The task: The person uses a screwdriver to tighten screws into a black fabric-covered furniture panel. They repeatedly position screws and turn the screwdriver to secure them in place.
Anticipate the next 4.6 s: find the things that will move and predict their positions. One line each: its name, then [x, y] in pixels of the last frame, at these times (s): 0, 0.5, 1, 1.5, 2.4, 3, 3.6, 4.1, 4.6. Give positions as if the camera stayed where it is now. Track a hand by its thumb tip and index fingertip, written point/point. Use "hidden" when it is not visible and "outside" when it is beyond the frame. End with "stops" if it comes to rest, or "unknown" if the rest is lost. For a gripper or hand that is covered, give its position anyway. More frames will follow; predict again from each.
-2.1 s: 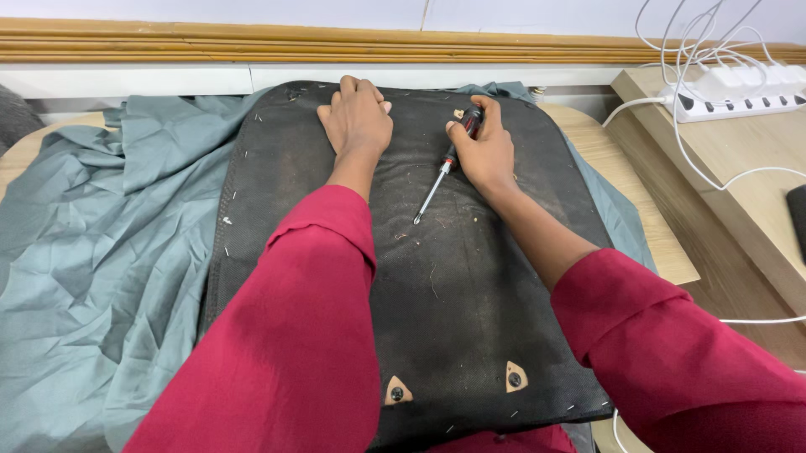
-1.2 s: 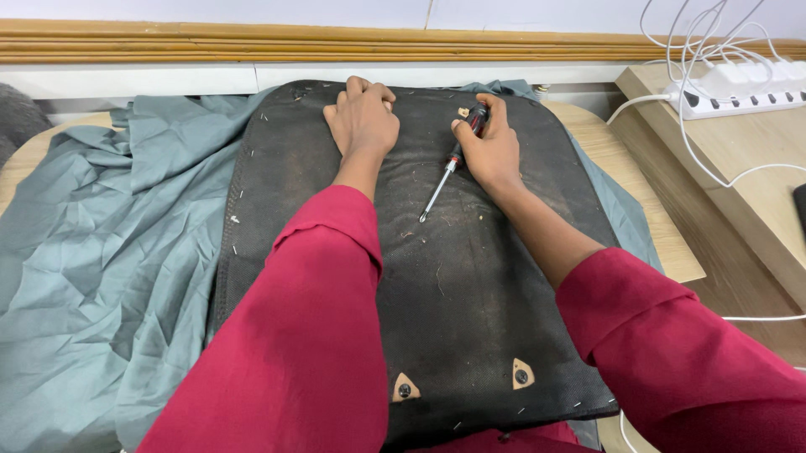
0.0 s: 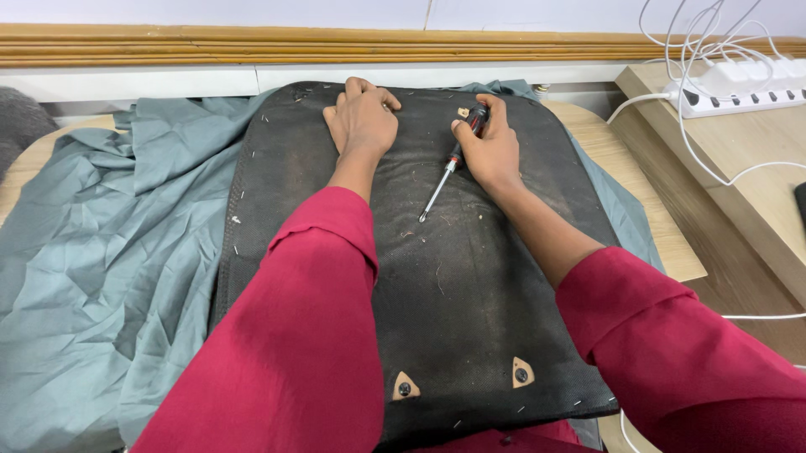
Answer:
red and black screwdriver: [452, 161] [453, 162] [453, 162] [452, 164] [453, 162] [453, 163] [456, 165] [456, 187] [457, 197]
black fabric-covered seat panel: [426, 244] [426, 245] [426, 245] [426, 246] [426, 244] [426, 245] [426, 246] [429, 254] [435, 266]
left hand: [385, 112]/[395, 111] [381, 117]/[387, 92] [387, 102]/[377, 91] [390, 107]/[379, 100] [386, 107]/[382, 103] [387, 105]/[379, 91] [386, 107]/[384, 92] [371, 130]/[366, 121] [322, 160]/[299, 147]
right hand: [458, 125]/[483, 99] [458, 124]/[482, 99] [458, 127]/[483, 101] [458, 125]/[483, 100] [456, 121]/[483, 95] [458, 126]/[483, 100] [462, 128]/[484, 103] [472, 145]/[477, 128] [524, 175]/[553, 158]

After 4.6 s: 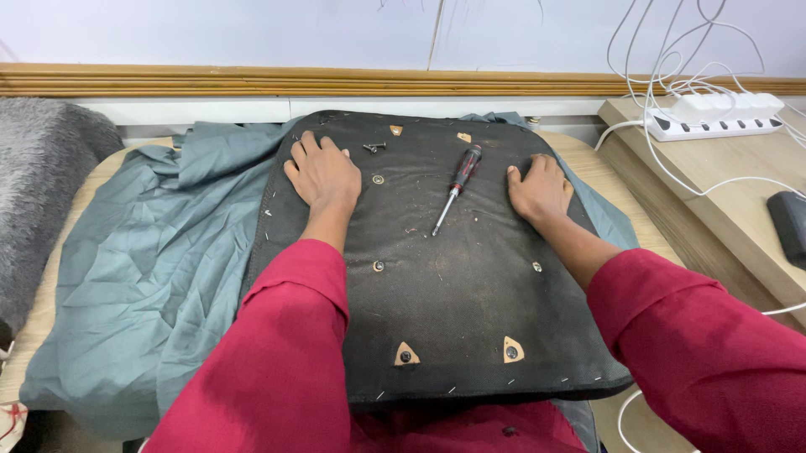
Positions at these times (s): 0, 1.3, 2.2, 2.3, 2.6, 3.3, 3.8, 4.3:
red and black screwdriver: [456, 189] [456, 189] [486, 198] [482, 198] [465, 206] [418, 188] stops
black fabric-covered seat panel: [435, 242] [485, 257] [449, 229] stops
small metal screw: [377, 146] [377, 146] [378, 144] [379, 144] [379, 144] [363, 133] [339, 121] [322, 102]
left hand: [344, 152]/[326, 142] [355, 157]/[306, 167] [406, 165]/[409, 163] [405, 165]/[407, 160] [406, 164]/[401, 158] [387, 149]/[383, 136] [355, 131]/[355, 130] [350, 134]/[344, 126]
right hand: [511, 168]/[537, 156] [576, 155]/[599, 165] [479, 143]/[483, 138] [473, 146]/[478, 138] [440, 161]/[440, 147] [406, 157]/[404, 140] [384, 146]/[382, 141] [368, 123]/[368, 113]

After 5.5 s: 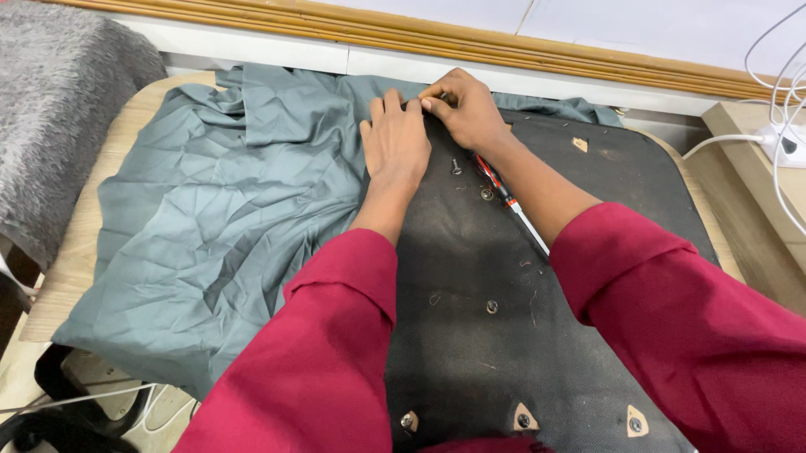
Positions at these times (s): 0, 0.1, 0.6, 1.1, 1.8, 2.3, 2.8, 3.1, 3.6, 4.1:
left hand: [413, 128]/[415, 111] [414, 127]/[416, 111] [431, 110]/[425, 106] stops
right hand: [427, 105]/[424, 98] [428, 104]/[425, 95] [433, 105]/[432, 84] [434, 104]/[432, 89] [429, 105]/[434, 90] [430, 106]/[433, 97] [430, 103]/[431, 95] [429, 104]/[432, 91] stops

